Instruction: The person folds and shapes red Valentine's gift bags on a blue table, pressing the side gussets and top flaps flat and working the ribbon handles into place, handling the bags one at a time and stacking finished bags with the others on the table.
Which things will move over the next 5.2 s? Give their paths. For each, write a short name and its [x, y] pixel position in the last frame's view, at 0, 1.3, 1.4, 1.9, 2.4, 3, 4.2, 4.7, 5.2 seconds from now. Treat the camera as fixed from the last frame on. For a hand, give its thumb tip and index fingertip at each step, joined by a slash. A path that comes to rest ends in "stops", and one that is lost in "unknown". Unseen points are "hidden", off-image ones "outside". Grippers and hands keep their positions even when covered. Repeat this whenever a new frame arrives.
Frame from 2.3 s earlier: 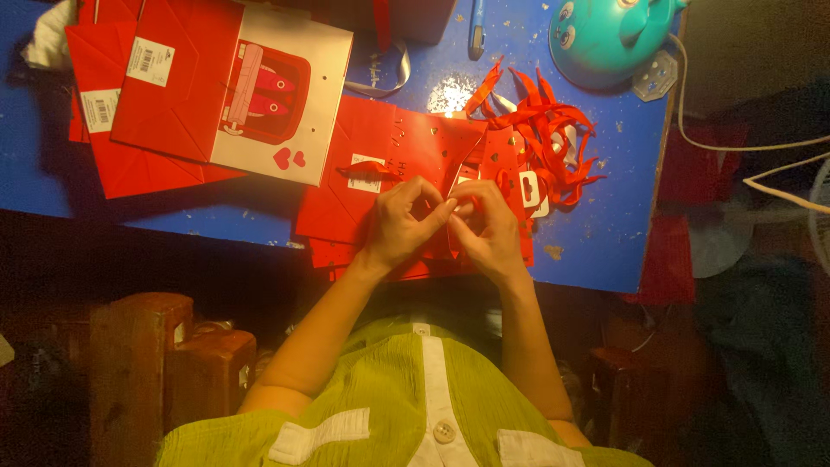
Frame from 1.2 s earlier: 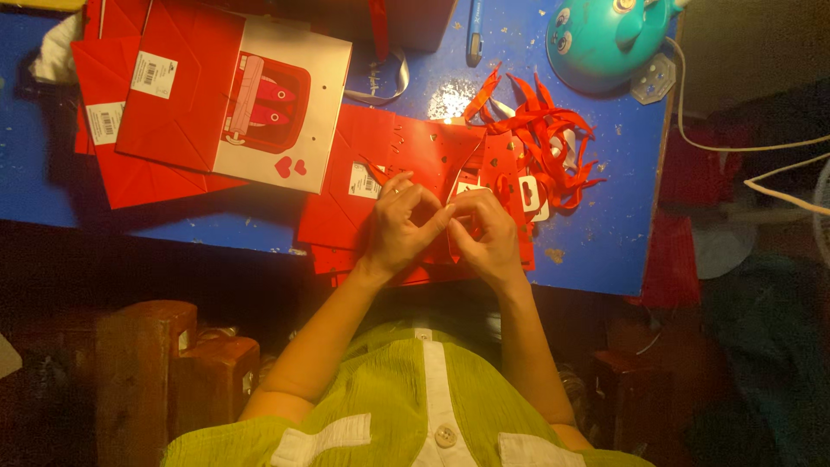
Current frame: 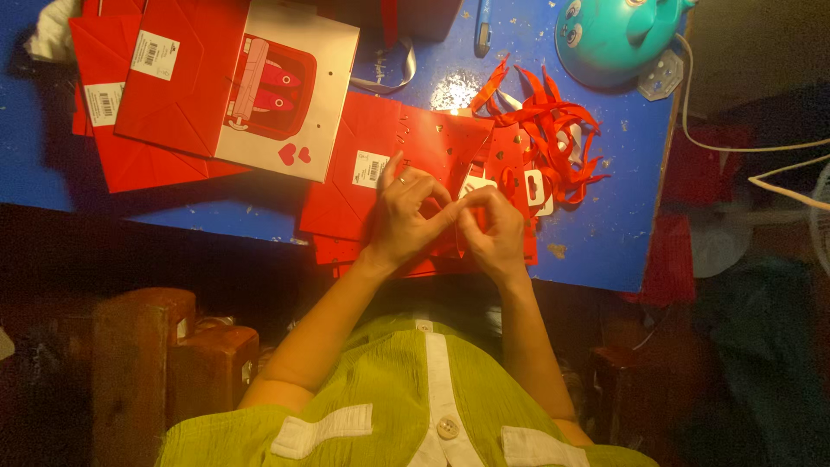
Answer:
red ribbon handle: [399, 167] hidden hidden hidden hidden hidden [478, 222] [472, 231] [572, 164]
left hand: [461, 205]/[444, 207] [450, 219]/[450, 210] [450, 218]/[448, 208] [450, 219]/[448, 213] [449, 220]/[448, 212] [453, 223]/[452, 218] [459, 226]/[453, 220] [460, 219]/[444, 205] [447, 206]/[445, 181]
right hand: [461, 209]/[465, 201] [482, 199]/[481, 196] [474, 210]/[472, 196] [473, 211]/[473, 205] [468, 217]/[471, 204] [473, 211]/[479, 206] [473, 230]/[469, 207] [460, 226]/[460, 213] [553, 159]/[588, 124]

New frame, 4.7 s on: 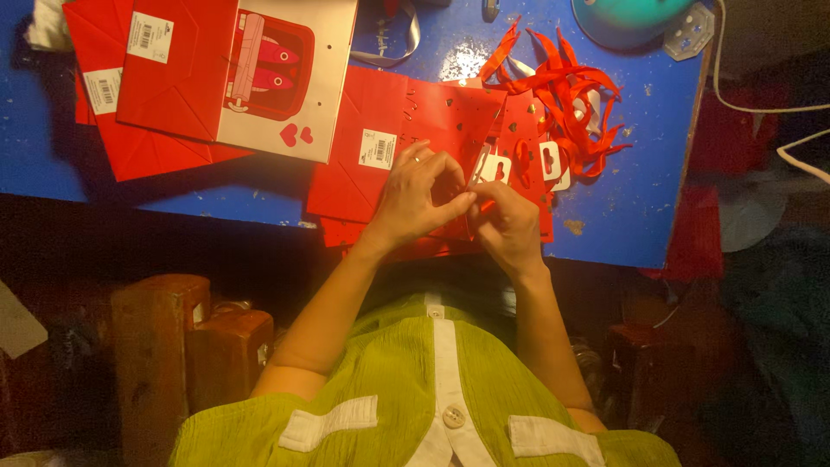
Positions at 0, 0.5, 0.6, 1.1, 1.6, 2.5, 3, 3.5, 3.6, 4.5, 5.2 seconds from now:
red Valentine's gift bag with hearts: [407, 153] [405, 153] [404, 152] [461, 159] [337, 78] [263, 82] stops
red Valentine's gift bag with hearts: hidden hidden hidden [347, 195] [347, 195] [393, 170] [391, 176] [389, 183] [388, 184] [388, 188] [386, 197]
red ribbon handle: [485, 210] [589, 135] [592, 129] hidden hidden hidden hidden hidden hidden hidden hidden
red ribbon handle: hidden hidden hidden hidden hidden [465, 145] [457, 149] [453, 172] [453, 173] [451, 179] [446, 187]
left hand: [472, 198]/[455, 184] [458, 185]/[455, 159] [454, 185]/[457, 145] [509, 217]/[524, 180] [449, 227]/[462, 234] [454, 157]/[452, 126] [448, 164]/[444, 146] [446, 191]/[442, 175] [442, 195]/[438, 180] [450, 187]/[440, 183] [450, 190]/[439, 188]
right hand: [473, 206]/[472, 191] [569, 131]/[607, 91] [565, 144]/[608, 98] [543, 208]/[553, 171] [441, 124]/[465, 74] [458, 189]/[464, 158] [457, 194]/[460, 164] [476, 167]/[470, 139] [463, 173]/[461, 135] [461, 179]/[464, 172] [466, 189]/[469, 175]

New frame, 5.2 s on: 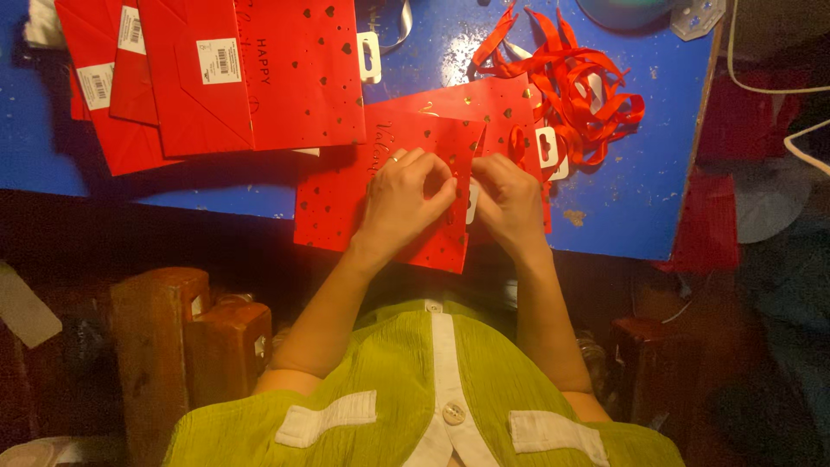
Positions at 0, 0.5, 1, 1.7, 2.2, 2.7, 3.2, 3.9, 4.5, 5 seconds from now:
red ribbon handle: [447, 179] [443, 184] [439, 228] [435, 217] [439, 218] [440, 218] [439, 214] [440, 178] [440, 191] [441, 223]
left hand: [451, 182]/[440, 180] [439, 186]/[431, 186] [447, 183]/[449, 171] [448, 185]/[447, 170] [450, 182]/[449, 167] [454, 184]/[450, 165] [454, 182]/[449, 162] [458, 177]/[446, 168] [456, 183]/[462, 164] [456, 181]/[456, 168]

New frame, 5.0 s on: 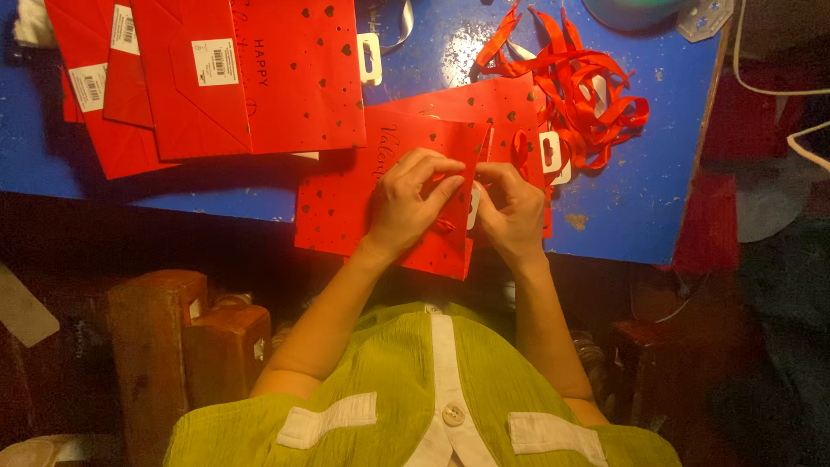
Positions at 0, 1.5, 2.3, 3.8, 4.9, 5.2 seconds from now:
red Valentine's gift bag with hearts: [390, 191] [391, 191] [393, 187] [389, 172] stops
red ribbon handle: [441, 223] [438, 219] [374, 129] [362, 175] [374, 157] [380, 153]
left hand: [456, 181]/[456, 168] [457, 178]/[459, 166] [450, 204]/[449, 186] [471, 199]/[449, 201] stops
right hand: [472, 184]/[476, 171] [473, 181]/[474, 175] [478, 173]/[478, 154] [471, 206]/[474, 190] [475, 203]/[476, 184] [481, 189]/[484, 182]

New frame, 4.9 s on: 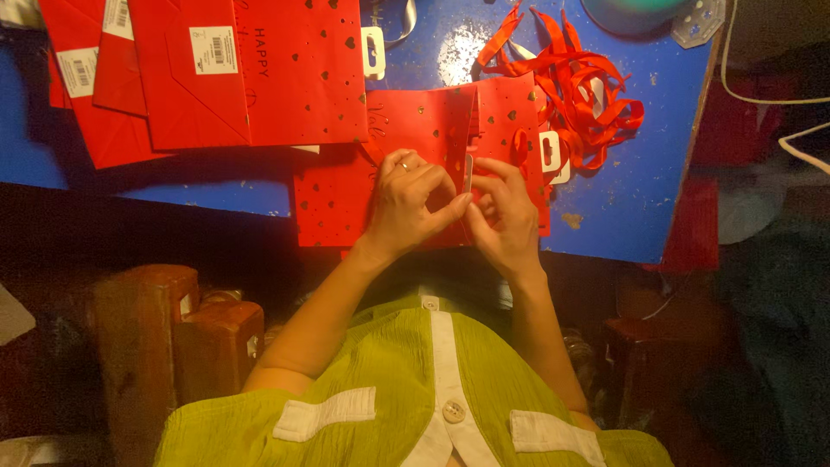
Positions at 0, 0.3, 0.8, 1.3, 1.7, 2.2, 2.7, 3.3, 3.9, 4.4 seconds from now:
red ribbon handle: [370, 153] [375, 149] [378, 149] [503, 158] [503, 153] [496, 165] [496, 158] [497, 155] [493, 143] [491, 143]
right hand: [469, 202]/[471, 183] [476, 188]/[479, 181] [480, 186]/[481, 178] [466, 202]/[469, 192] [466, 202]/[472, 180] [480, 192]/[493, 157] [475, 200]/[473, 184] [492, 184]/[497, 167] [464, 201]/[479, 179] [471, 189]/[477, 177]

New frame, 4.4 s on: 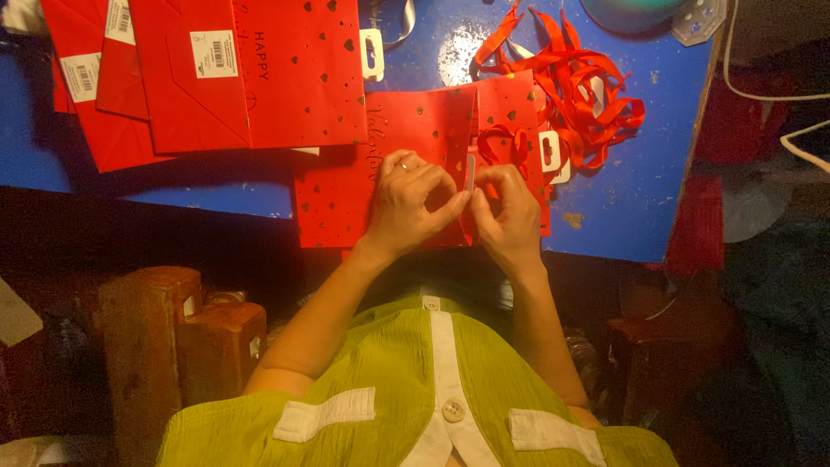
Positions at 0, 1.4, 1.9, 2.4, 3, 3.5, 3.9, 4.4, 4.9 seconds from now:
red Valentine's gift bag with hearts: [388, 169] [385, 169] [382, 169] [380, 169] [384, 164] [388, 162] [416, 160] [409, 138] [404, 160]
red ribbon handle: [492, 143] [490, 147] [487, 147] [483, 150] [677, 94] hidden hidden hidden hidden
left hand: [465, 194]/[447, 196] [446, 207]/[444, 200] [445, 208]/[438, 204] [452, 199]/[429, 190] [433, 191]/[423, 157] [420, 184]/[418, 133] [429, 219]/[411, 175] [458, 189]/[463, 179] [468, 162]/[462, 145]
right hand: [472, 189]/[478, 177] [468, 206]/[469, 196] [460, 210]/[462, 195] [467, 207]/[468, 197] [616, 134]/[620, 125] [490, 178]/[482, 139] [505, 161]/[489, 156] [497, 159]/[500, 137] [487, 163]/[479, 137]

